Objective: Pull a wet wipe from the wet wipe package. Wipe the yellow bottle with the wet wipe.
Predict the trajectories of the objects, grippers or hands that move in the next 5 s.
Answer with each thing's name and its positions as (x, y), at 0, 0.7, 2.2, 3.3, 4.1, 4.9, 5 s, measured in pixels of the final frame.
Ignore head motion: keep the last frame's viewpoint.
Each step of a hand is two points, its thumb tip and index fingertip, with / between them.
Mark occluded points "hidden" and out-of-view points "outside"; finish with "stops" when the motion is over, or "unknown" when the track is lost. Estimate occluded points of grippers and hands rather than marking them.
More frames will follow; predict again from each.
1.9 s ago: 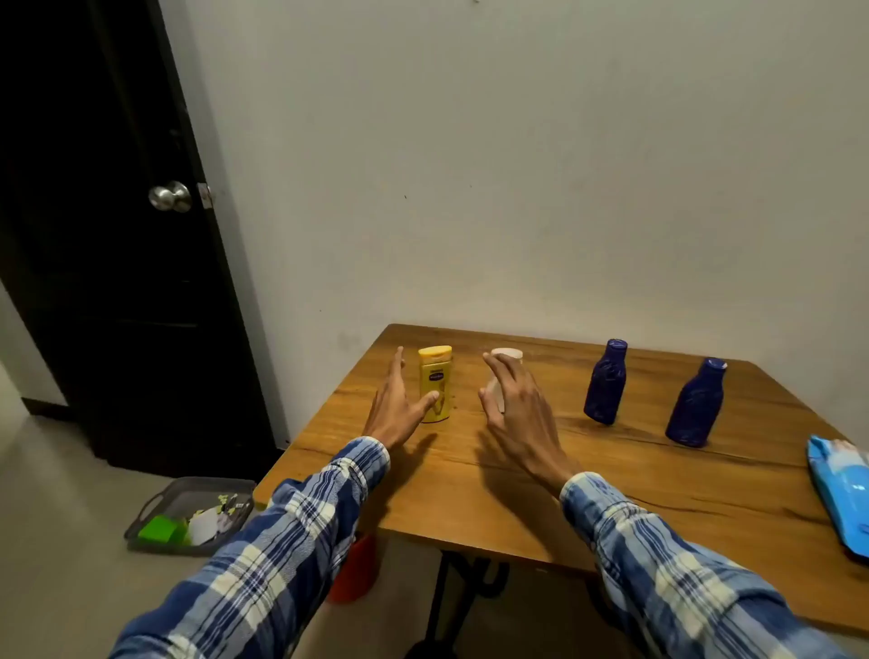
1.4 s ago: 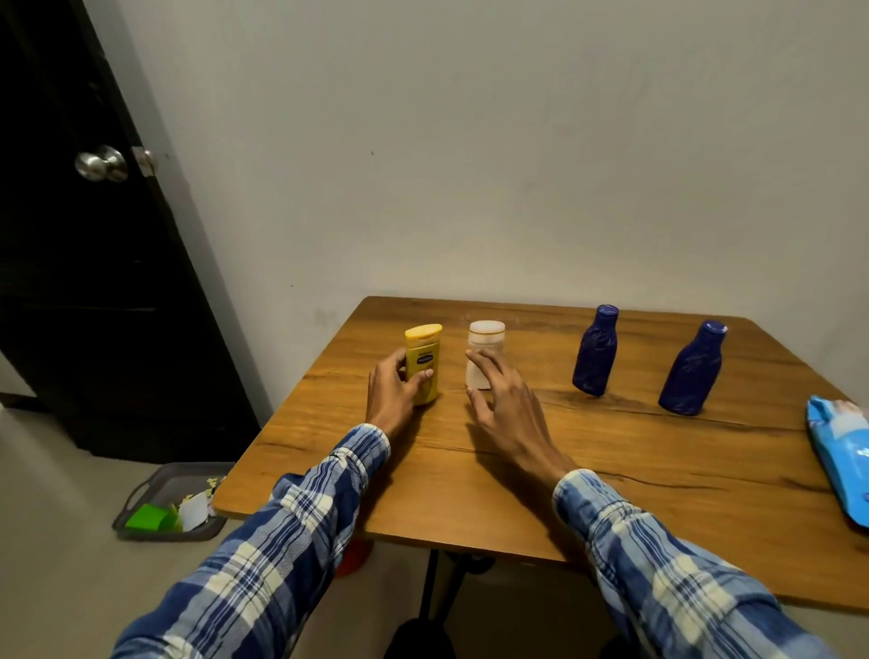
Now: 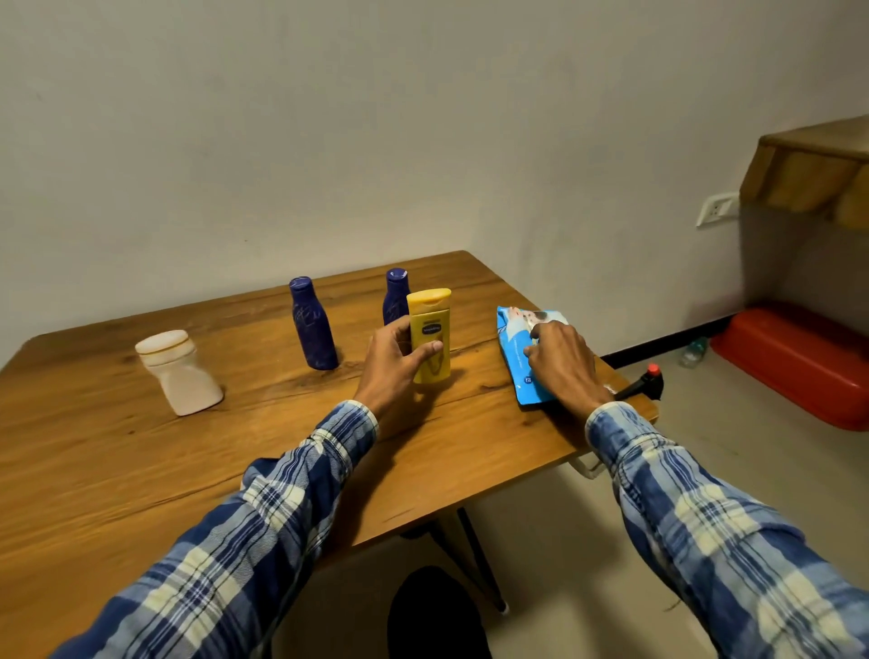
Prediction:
yellow lotion bottle: (430, 336) (410, 341) (212, 379) (185, 392) (203, 394) (204, 407) (206, 408)
white wet wipe: hidden (534, 320) (284, 357) (272, 380) (224, 362) (187, 373) (190, 360)
left hand: (437, 347)/(431, 322) (417, 351)/(410, 327) (221, 389)/(208, 363) (197, 401)/(181, 375) (214, 400)/(205, 375) (214, 406)/(207, 382) (210, 407)/(202, 385)
right hand: (528, 346)/(539, 334) (549, 295)/(546, 291) (307, 340)/(303, 324) (287, 367)/(288, 363) (203, 386)/(208, 350) (209, 382)/(187, 344) (201, 388)/(179, 348)

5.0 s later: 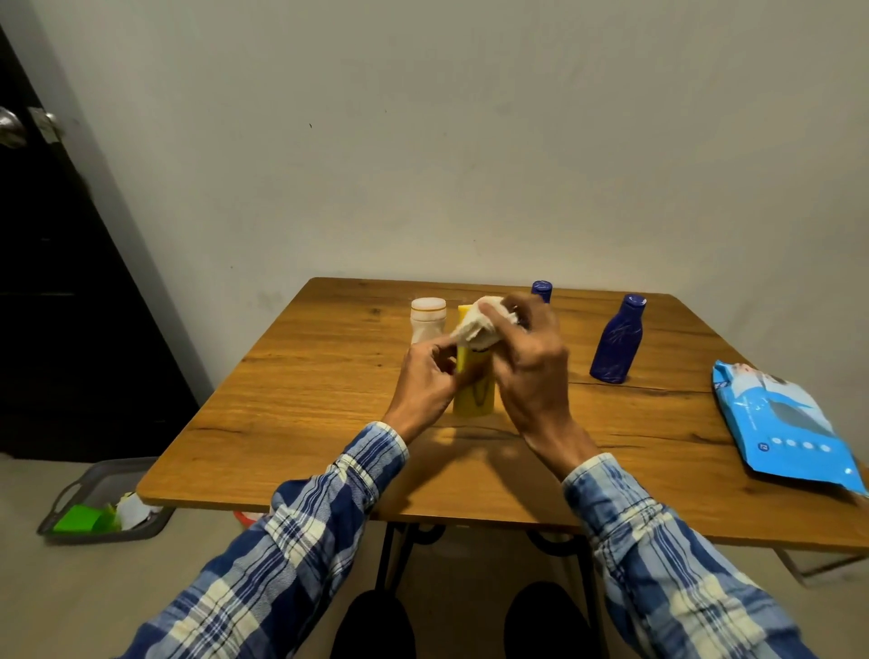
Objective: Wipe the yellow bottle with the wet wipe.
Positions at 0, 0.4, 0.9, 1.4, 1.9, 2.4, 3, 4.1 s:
yellow lotion bottle: (474, 364) (470, 357) (475, 361) (476, 357) (462, 353) (457, 351) (454, 332) (443, 324)
white wet wipe: (482, 323) (474, 346) (499, 329) (454, 355) (447, 384) (441, 337) (436, 375) (459, 373)
left hand: (476, 364)/(475, 346) (479, 360)/(472, 337) (481, 367)/(480, 343) (476, 379)/(487, 363) (434, 341)/(472, 346) (442, 334)/(473, 332) (436, 320)/(469, 329) (423, 312)/(469, 314)
right hand: (481, 347)/(479, 312) (488, 363)/(479, 332) (510, 338)/(505, 309) (476, 364)/(467, 334) (467, 394)/(460, 371) (472, 347)/(466, 308) (453, 395)/(445, 375) (473, 379)/(472, 353)

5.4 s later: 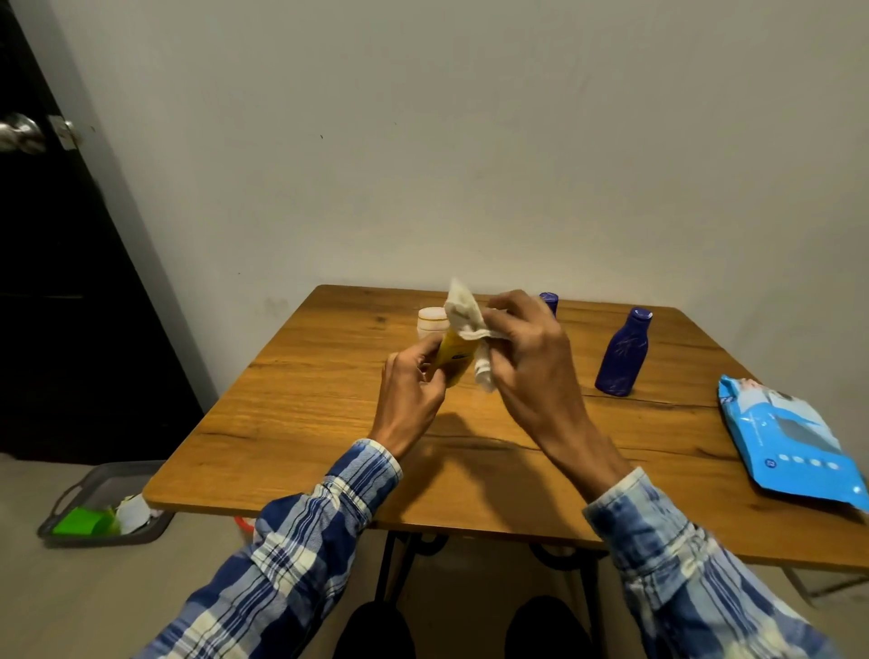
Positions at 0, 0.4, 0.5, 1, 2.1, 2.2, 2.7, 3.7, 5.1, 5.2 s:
yellow lotion bottle: (456, 353) (458, 350) (451, 355) (446, 356) (469, 361) (465, 364) (468, 369) (465, 367) (448, 352) (442, 344)
white wet wipe: (470, 323) (489, 310) (452, 337) (471, 334) (473, 355) (482, 352) (465, 327) (472, 319) (451, 353) (435, 373)
left hand: (449, 365)/(455, 334) (441, 368)/(448, 329) (450, 367)/(453, 345) (459, 364)/(453, 344) (484, 375)/(466, 336) (484, 374)/(468, 333) (480, 379)/(482, 351) (428, 347)/(469, 336) (434, 338)/(468, 345) (428, 333)/(468, 347)
right hand: (487, 341)/(473, 314) (501, 332)/(490, 303) (468, 365)/(456, 329) (503, 335)/(491, 311) (489, 372)/(481, 342) (505, 353)/(498, 324) (482, 352)/(476, 319) (494, 331)/(485, 310) (469, 364)/(456, 342) (452, 403)/(437, 381)

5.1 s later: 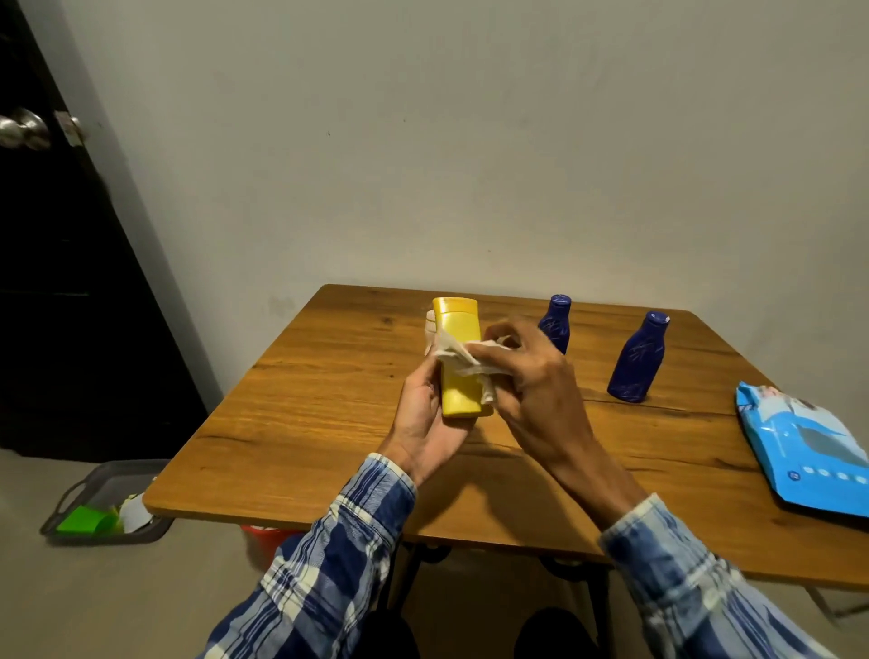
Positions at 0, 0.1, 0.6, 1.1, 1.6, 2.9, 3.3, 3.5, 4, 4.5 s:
yellow lotion bottle: (459, 356) (453, 348) (444, 353) (447, 353) (467, 360) (453, 368) (440, 358) (451, 373) (447, 376) (411, 357)
white wet wipe: (463, 357) (446, 378) (472, 382) (438, 415) (460, 318) (508, 324) (466, 397) (456, 321) (462, 332) (421, 437)
left hand: (445, 342)/(480, 348) (439, 336)/(480, 351) (429, 333)/(472, 339) (430, 329)/(470, 343) (458, 351)/(466, 323) (445, 352)/(461, 353) (435, 357)/(451, 340) (443, 351)/(470, 350) (429, 349)/(462, 346) (416, 342)/(432, 340)
right hand: (482, 370)/(469, 346) (464, 410)/(449, 386) (487, 394)/(484, 367) (476, 412)/(468, 394) (478, 331)/(469, 303) (520, 321)/(509, 301) (483, 375)/(472, 360) (471, 337)/(458, 311) (482, 334)/(468, 310) (449, 427)/(432, 421)

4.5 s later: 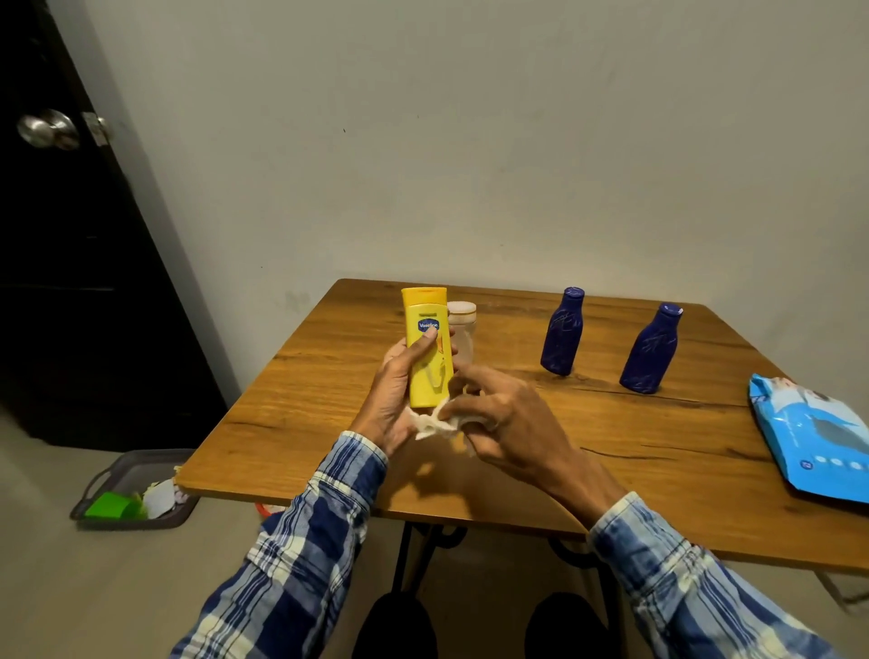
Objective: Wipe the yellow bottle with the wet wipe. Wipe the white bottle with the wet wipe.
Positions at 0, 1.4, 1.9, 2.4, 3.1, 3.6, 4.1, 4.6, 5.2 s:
yellow lotion bottle: (428, 347) (387, 339) stops
white wet wipe: (439, 423) (489, 386) (494, 384) (514, 369) (523, 363) (552, 317) (513, 336) (547, 315) (479, 359)
white bottle with gold-rimmed cap: (462, 332) (462, 332) (462, 332) (462, 332) (460, 337) (504, 356) (484, 358) (502, 358) (496, 361)
left hand: (433, 332)/(447, 331) (392, 363)/(368, 321) (384, 355)/(357, 312) (458, 341)/(442, 302) (464, 347)/(443, 320) (503, 375)/(499, 333) (491, 366)/(493, 324) (507, 372)/(495, 327) (506, 368)/(501, 329)
right hand: (466, 412)/(449, 408) (501, 391)/(492, 371) (506, 389)/(496, 369) (527, 374)/(517, 356) (533, 367)/(526, 351) (565, 330)/(563, 302) (542, 346)/(526, 319) (568, 331)/(562, 298) (522, 358)/(509, 331)

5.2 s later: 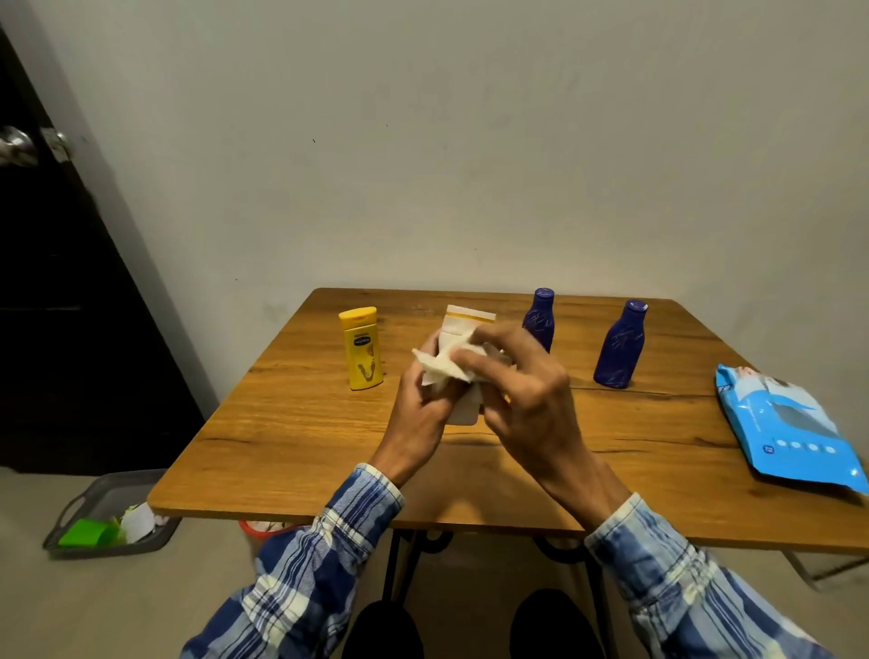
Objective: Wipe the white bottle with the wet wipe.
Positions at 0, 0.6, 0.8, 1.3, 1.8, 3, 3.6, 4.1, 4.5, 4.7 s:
white wet wipe: (448, 363) (430, 363) (470, 336) (417, 396) (444, 348) (407, 392) (425, 405) (479, 365) (446, 360) (481, 347)
white bottle with gold-rimmed cap: (464, 364) (460, 344) (459, 359) (446, 348) (440, 360) (434, 352) (438, 359) (438, 369) (440, 367) (450, 376)
left hand: (475, 371)/(469, 333) (468, 389)/(469, 342) (439, 353)/(467, 330) (398, 341)/(463, 346) (422, 351)/(458, 345) (419, 346)/(458, 348) (422, 338)/(468, 341) (430, 345)/(442, 346) (431, 361)/(443, 341) (448, 367)/(452, 343)
right hand: (490, 360)/(476, 334) (455, 378)/(443, 351) (478, 358)/(466, 331) (436, 414)/(419, 389) (461, 378)/(447, 351) (440, 407)/(428, 387) (449, 411)/(443, 389) (496, 372)/(488, 350) (472, 382)/(460, 358) (497, 358)/(486, 336)

